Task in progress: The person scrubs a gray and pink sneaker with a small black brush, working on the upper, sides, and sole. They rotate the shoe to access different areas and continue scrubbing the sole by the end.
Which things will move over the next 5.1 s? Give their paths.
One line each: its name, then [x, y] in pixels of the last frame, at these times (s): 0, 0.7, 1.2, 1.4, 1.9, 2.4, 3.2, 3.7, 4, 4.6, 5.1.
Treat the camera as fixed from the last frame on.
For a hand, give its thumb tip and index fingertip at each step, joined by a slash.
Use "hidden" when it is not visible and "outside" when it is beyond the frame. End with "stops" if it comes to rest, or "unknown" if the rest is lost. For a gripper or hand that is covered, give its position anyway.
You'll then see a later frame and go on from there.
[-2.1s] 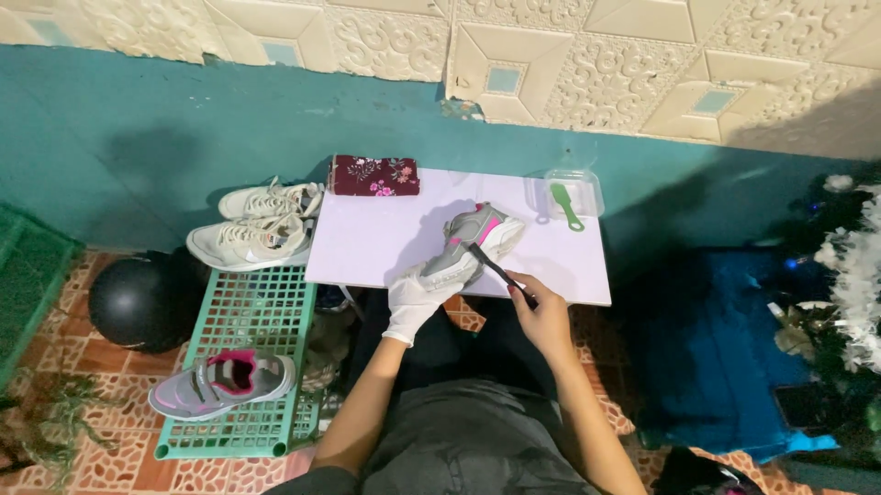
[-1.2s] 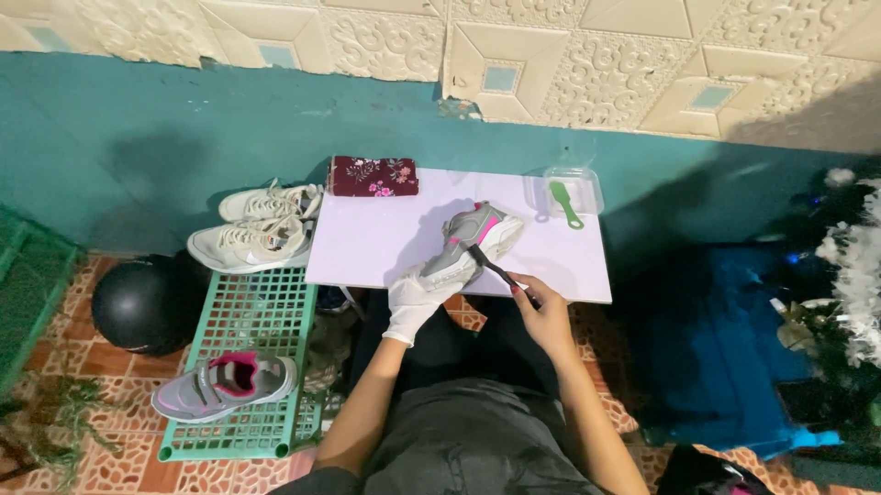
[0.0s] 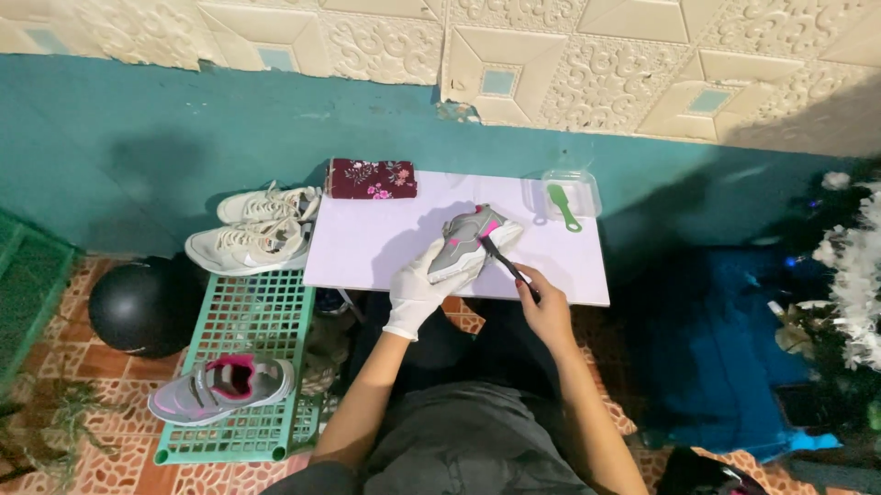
gray and pink sneaker: [469, 243] [465, 263] [468, 263] [468, 259] [461, 241] [463, 217] [475, 220] stops
small black brush: [509, 267] [511, 269] [552, 228] [589, 202] [598, 199] [589, 214] [582, 216] stops
left hand: [467, 277]/[442, 241] [453, 255]/[435, 261] [456, 256]/[434, 258] [443, 252]/[431, 253] [417, 239]/[416, 242] [438, 234]/[448, 233] [439, 221]/[462, 226] stops
right hand: [520, 282]/[515, 266] [520, 287]/[518, 276] [568, 246]/[564, 233] [597, 221]/[594, 209] [599, 223]/[603, 204] [585, 244]/[593, 222] [583, 245]/[588, 223] [581, 237]/[587, 234] [584, 235]/[585, 228] [582, 235]/[587, 224] [578, 233]/[590, 220]

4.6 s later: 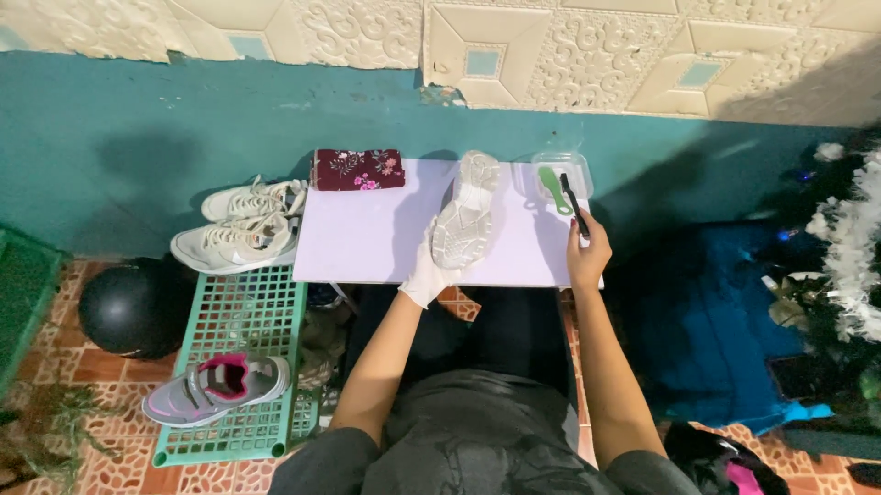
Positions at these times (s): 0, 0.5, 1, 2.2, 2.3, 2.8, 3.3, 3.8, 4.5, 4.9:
small black brush: [575, 206] [574, 204] [574, 206] [584, 193] [578, 200] [588, 193] [598, 193] [492, 247] [481, 256] [475, 265]
left hand: [434, 212]/[458, 219] [433, 213]/[457, 219] [435, 211]/[461, 220] [436, 210]/[461, 218] [435, 211]/[460, 219] [437, 211]/[460, 220] [437, 211]/[460, 221] [453, 217]/[468, 229] [454, 211]/[467, 220] [450, 218]/[460, 218]
right hand: [576, 220]/[581, 208] [572, 218]/[584, 204] [573, 220]/[579, 208] [584, 225]/[591, 209] [580, 228]/[585, 214] [587, 226]/[594, 212] [599, 224]/[602, 214] [512, 267]/[505, 256] [498, 272]/[493, 266] [493, 277]/[489, 272]

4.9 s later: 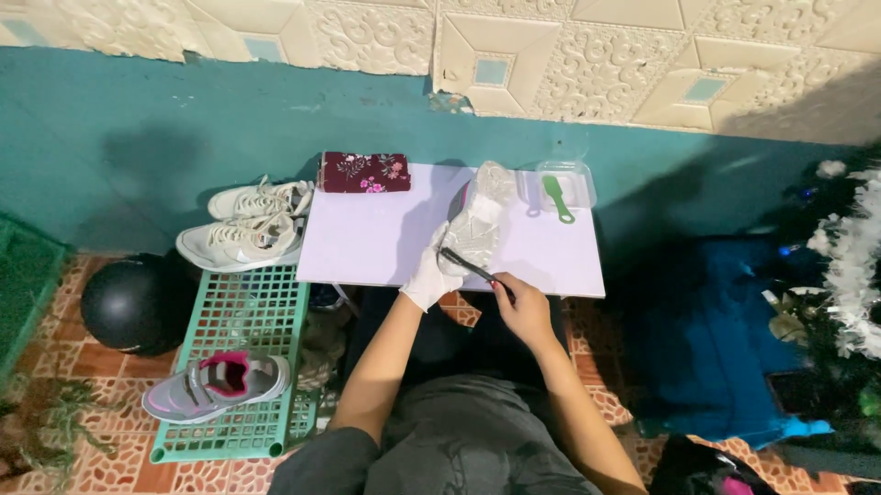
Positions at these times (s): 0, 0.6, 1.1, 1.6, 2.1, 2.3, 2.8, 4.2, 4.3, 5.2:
small black brush: [478, 271] [481, 273] [471, 282] [468, 285] [470, 288] [472, 283] [478, 283] [471, 285] [495, 273] [474, 284]
right hand: [495, 283]/[492, 278] [496, 291]/[491, 293] [488, 300]/[487, 303] [488, 301]/[488, 307] [483, 310]/[479, 318] [483, 309]/[480, 317] [488, 308]/[484, 317] [483, 309]/[480, 322] [500, 303]/[491, 315] [487, 308]/[484, 323]

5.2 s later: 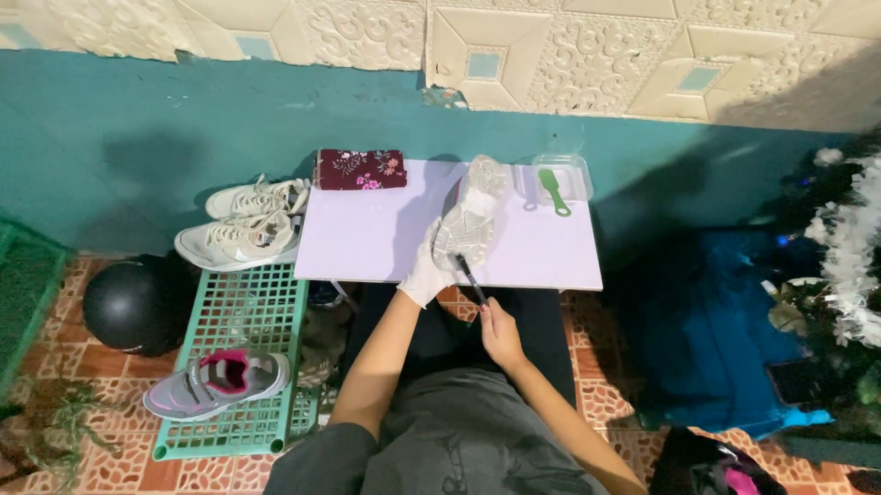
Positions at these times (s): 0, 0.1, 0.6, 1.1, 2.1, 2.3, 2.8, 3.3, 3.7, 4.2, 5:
small black brush: [472, 281] [488, 273] [475, 276] [475, 278] [467, 272] [462, 258] [473, 256] [465, 270] [454, 261] [456, 273] [449, 282]
left hand: [443, 217]/[457, 223] [443, 218]/[459, 227] [441, 219]/[453, 224] [462, 278]/[453, 227] [446, 217]/[461, 224] [443, 219]/[456, 227] [445, 218]/[459, 231] [441, 219]/[451, 232] [441, 217]/[452, 231] [438, 214]/[455, 229] [429, 213]/[453, 226]
right hand: [486, 305]/[483, 320] [496, 300]/[489, 314] [486, 302]/[482, 317] [486, 303]/[482, 317] [482, 297]/[475, 310] [474, 287]/[473, 290] [484, 284]/[484, 287] [476, 298]/[473, 296] [468, 289]/[470, 289] [469, 300]/[473, 299] [469, 305]/[475, 309]

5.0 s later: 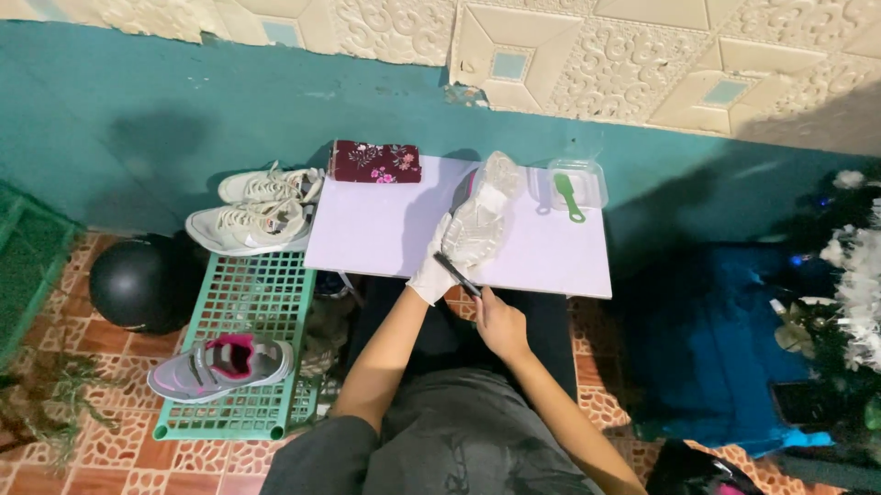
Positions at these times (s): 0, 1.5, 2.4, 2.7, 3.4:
gray and pink sneaker: [482, 210] [489, 227] [474, 219] [473, 223] [479, 226]
small black brush: [458, 276] [588, 194] [466, 245] [453, 245] [460, 259]
left hand: [444, 205]/[467, 220] [464, 252]/[456, 218] [430, 206]/[426, 218] [427, 210]/[429, 219] [428, 240]/[431, 219]
right hand: [477, 300]/[483, 305] [593, 218]/[592, 201] [491, 281]/[480, 254] [483, 284]/[468, 257] [484, 294]/[477, 263]

